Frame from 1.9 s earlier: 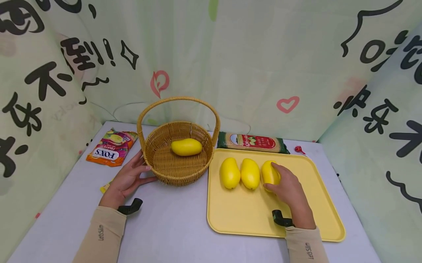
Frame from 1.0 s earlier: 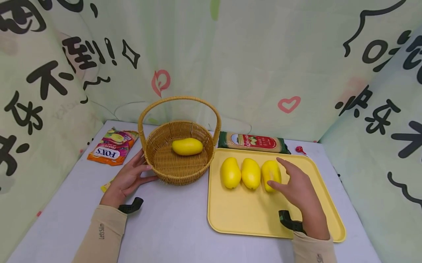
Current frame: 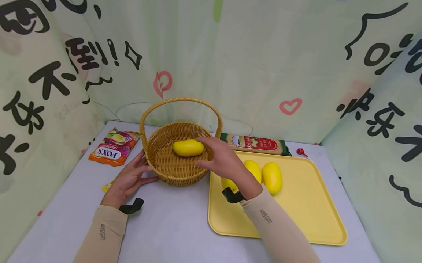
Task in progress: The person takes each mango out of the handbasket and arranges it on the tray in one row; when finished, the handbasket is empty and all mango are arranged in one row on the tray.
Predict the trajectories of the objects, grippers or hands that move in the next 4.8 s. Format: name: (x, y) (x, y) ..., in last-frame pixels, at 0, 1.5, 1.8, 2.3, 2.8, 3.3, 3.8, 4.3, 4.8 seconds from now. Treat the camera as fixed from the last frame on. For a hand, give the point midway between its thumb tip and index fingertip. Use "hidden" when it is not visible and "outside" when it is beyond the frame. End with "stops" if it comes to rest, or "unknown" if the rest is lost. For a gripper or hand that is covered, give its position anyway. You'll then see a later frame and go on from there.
yellow mango: (189, 148) (186, 153) (188, 154) (188, 155) (188, 156) (188, 153) (194, 147) (205, 148) (225, 155)
right hand: (202, 151) (189, 153) (191, 151) (190, 153) (189, 154) (190, 150) (198, 145) (209, 146) (229, 152)

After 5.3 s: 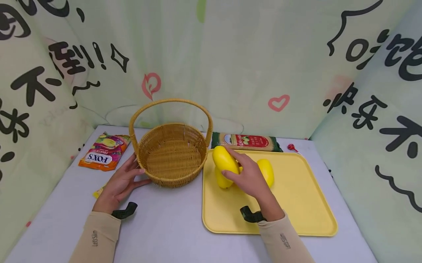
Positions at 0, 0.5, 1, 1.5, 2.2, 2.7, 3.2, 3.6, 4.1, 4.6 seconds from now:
yellow mango: (226, 161) (235, 160) (253, 161) (274, 162) (295, 164) (296, 164) (292, 165) (294, 165) (286, 170) (284, 172)
right hand: (229, 158) (240, 157) (258, 157) (278, 156) (299, 156) (299, 156) (296, 158) (297, 162) (290, 167) (287, 169)

